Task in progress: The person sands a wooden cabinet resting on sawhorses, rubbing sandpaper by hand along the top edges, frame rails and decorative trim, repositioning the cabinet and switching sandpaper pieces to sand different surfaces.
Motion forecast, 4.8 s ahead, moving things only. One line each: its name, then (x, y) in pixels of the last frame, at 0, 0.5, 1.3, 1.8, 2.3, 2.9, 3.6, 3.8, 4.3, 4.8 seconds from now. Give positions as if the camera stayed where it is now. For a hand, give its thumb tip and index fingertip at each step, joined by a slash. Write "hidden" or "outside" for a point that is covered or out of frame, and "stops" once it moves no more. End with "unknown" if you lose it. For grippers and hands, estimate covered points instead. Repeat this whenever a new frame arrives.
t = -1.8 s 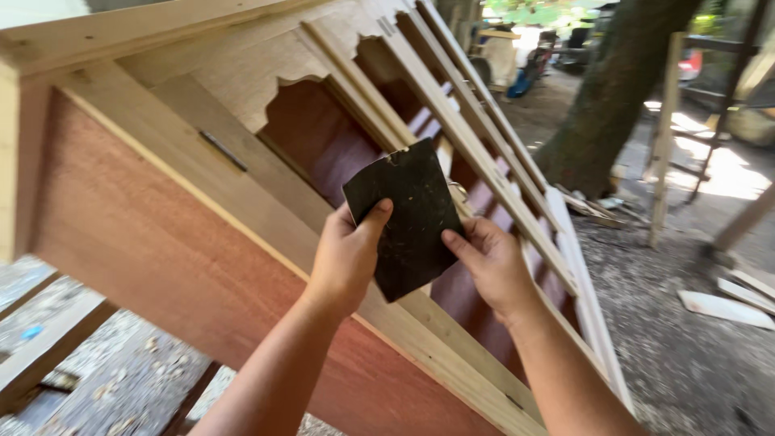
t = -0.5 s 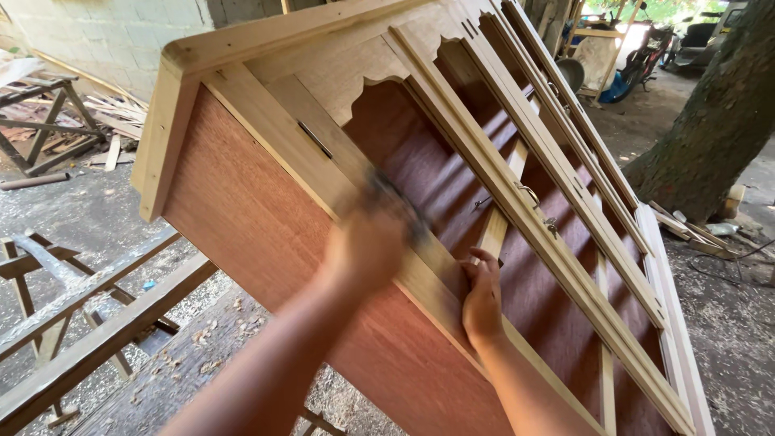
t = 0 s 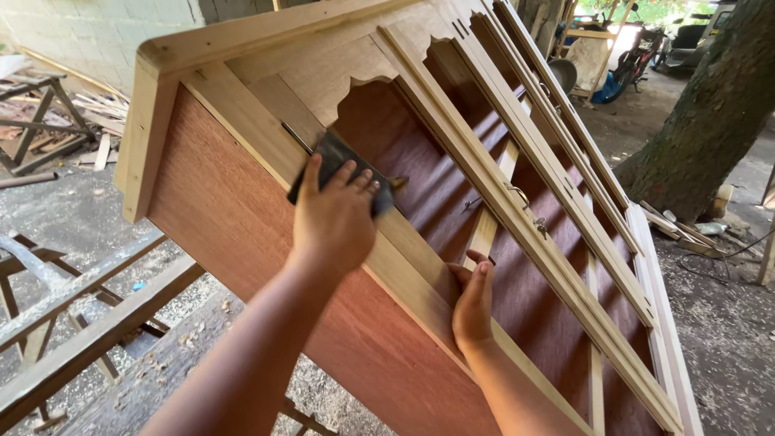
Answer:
black sandpaper sheet: (341, 179) (396, 239) (360, 226) (352, 220) (346, 217) (228, 114) (257, 128) (312, 179) (355, 217) (410, 280)
left hand: (375, 226)/(378, 200) (397, 253)/(404, 226) (364, 260)/(381, 221) (344, 248)/(364, 196) (356, 233)/(354, 189) (299, 168)/(262, 125) (307, 177)/(290, 130) (314, 205)/(321, 146) (343, 243)/(369, 195) (409, 304)/(424, 265)
right hand: (489, 264)/(467, 253) (489, 264)/(465, 254) (484, 264)/(459, 258) (443, 245)/(435, 240) (394, 228)/(403, 209) (396, 227)/(408, 209) (395, 229)/(409, 210) (395, 229)/(406, 210) (432, 224)/(414, 207) (496, 243)/(461, 216)

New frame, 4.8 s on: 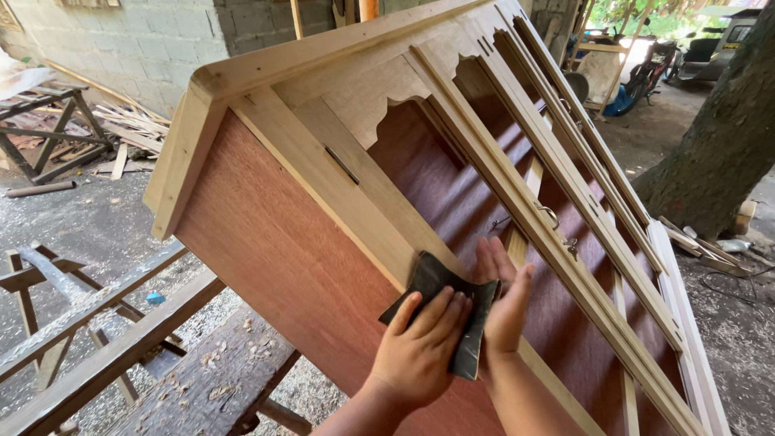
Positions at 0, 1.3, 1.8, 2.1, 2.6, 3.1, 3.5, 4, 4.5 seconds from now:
black sandpaper sheet: (446, 305) (399, 207) (495, 272) (464, 241) (370, 130) (357, 102) (380, 111) (372, 102) (380, 142)
left hand: (444, 330)/(460, 290) (426, 247)/(428, 213) (494, 253)/(480, 258) (376, 151)/(370, 156) (342, 116)/(347, 103) (324, 121)/(341, 110) (322, 120)/(336, 115) (319, 118)/(334, 118) (324, 114)/(337, 112)
right hand: (534, 267)/(493, 238) (540, 308)/(518, 288) (518, 281)/(498, 261) (470, 268)/(466, 252) (362, 147)/(366, 118) (356, 129)/(357, 102) (379, 129)/(378, 139) (371, 132)/(365, 103) (370, 151)/(360, 119)

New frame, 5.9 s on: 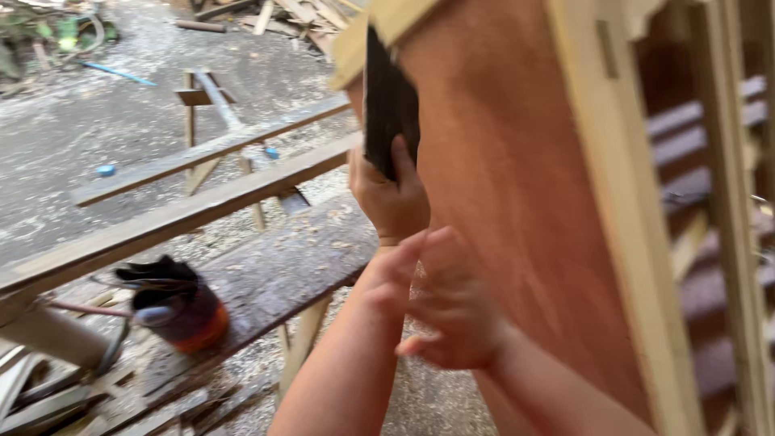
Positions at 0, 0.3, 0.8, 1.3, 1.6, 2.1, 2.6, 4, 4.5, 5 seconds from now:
black sandpaper sheet: (387, 107) (306, 217) (283, 248) stops
tan-backed sandpaper scrap: hidden hidden hidden (143, 275) (201, 239) (374, 234) (361, 226) (354, 226) stops
folded printed sandpaper pieces: (157, 276) (157, 276) (157, 276) (139, 248) (123, 193) (302, 230) (311, 249) (300, 262) (301, 255) (300, 253)
left hand: (399, 146)/(392, 142) (308, 248)/(307, 225) (173, 278)/(218, 235) (146, 285)/(147, 280) (175, 228)/(179, 223) (306, 234)/(273, 216) (301, 283)/(295, 255) (303, 269)/(290, 274) (293, 268)/(291, 272) (296, 268)/(287, 263)
right hand: (405, 333)/(387, 278) (349, 275)/(341, 242) (254, 309)/(249, 238) (163, 344)/(215, 247) (213, 282)/(263, 217) (383, 234)/(374, 236) (357, 235)/(369, 235) (316, 288)/(309, 256) (305, 304)/(317, 260) (335, 267)/(334, 268)

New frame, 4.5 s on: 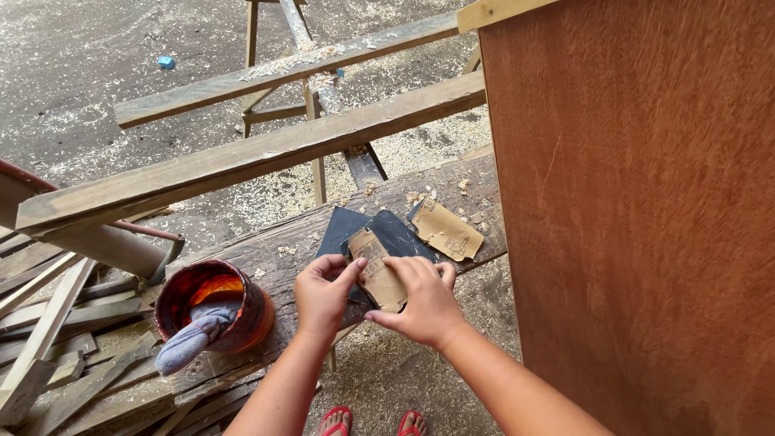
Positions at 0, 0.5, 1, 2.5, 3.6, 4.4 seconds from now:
tan-backed sandpaper scrap: (447, 230) (447, 230) (441, 227) (425, 267) stops
folded printed sandpaper pieces: (378, 269) (375, 260) (356, 259) (349, 254) stops
curled sandpaper piece: hidden hidden (407, 244) (416, 207) (440, 213) (440, 213)
left hand: (359, 262)/(355, 265) (362, 262)/(351, 250) (341, 263)/(327, 244) (400, 219)/(408, 217) (341, 251)/(331, 251) (306, 217)/(319, 201)
right hand: (369, 321)/(390, 262) (408, 269)/(407, 267) (450, 265)/(455, 237) (464, 234)/(462, 213) (384, 288)/(391, 243) (430, 220)/(437, 173)

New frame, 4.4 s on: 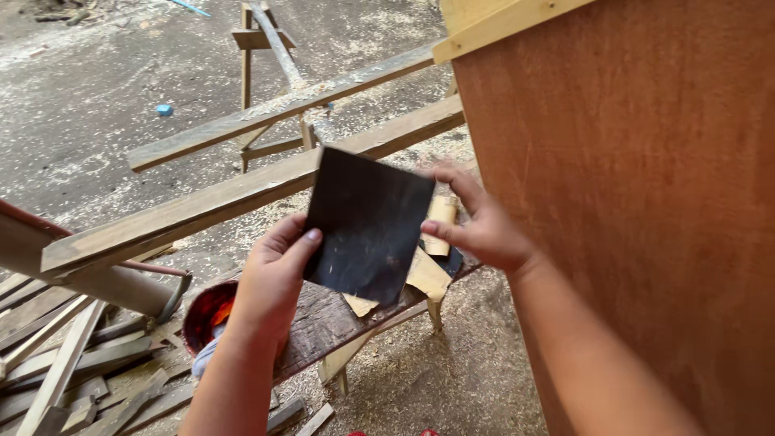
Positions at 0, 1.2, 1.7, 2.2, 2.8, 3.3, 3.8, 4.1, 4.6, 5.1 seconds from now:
black sandpaper sheet: (367, 225) (408, 351) (401, 356) (412, 357) (392, 320) (372, 300) (384, 278) (384, 284) (328, 241) (651, 396)
torn half of black sandpaper: hidden hidden hidden hidden (504, 322) (497, 300) (502, 310) (501, 245) (409, 270) (409, 270)
left hand: (317, 233)/(327, 218) (430, 292)/(432, 283) (428, 284)/(423, 278) (421, 289)/(423, 286) (378, 282)/(374, 287) (347, 277)/(342, 280) (354, 253)/(348, 254) (353, 266)/(349, 258) (304, 236)/(307, 225) (497, 269)/(504, 260)
right hand: (428, 226)/(430, 185) (445, 289)/(438, 289) (441, 284)/(433, 283) (447, 273)/(439, 281) (464, 252)/(466, 260) (485, 241)/(485, 248) (507, 271)/(518, 253) (502, 257)/(506, 251) (390, 340)/(409, 261) (587, 336)/(563, 309)

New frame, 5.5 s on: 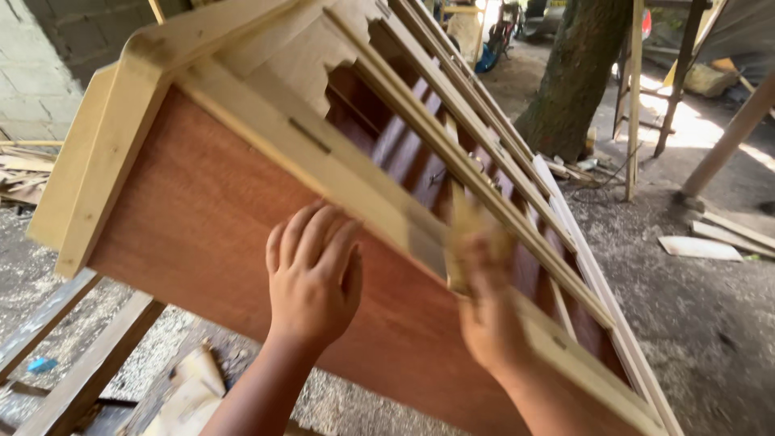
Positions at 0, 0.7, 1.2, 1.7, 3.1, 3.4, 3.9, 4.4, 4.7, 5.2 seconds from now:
black sandpaper sheet: (477, 242) (383, 200) (349, 163) (299, 98) (251, 79) (255, 73) (276, 75) (275, 122) (287, 66) (311, 34)
left hand: (350, 245)/(350, 223) (344, 196)/(343, 155) (349, 200)/(346, 159) (223, 156)/(147, 112) (177, 42)/(185, 39) (175, 41)/(185, 38) (174, 44)/(185, 42) (173, 43)/(184, 42) (168, 43)/(177, 35) (164, 52)/(174, 39)
right hand: (458, 282)/(462, 240) (387, 213)/(370, 183) (353, 181)/(334, 147) (295, 128)/(279, 95) (224, 91)/(233, 80) (197, 74)/(230, 55) (253, 67)/(260, 47) (235, 103)/(249, 62) (258, 63)/(266, 37) (278, 24)/outside

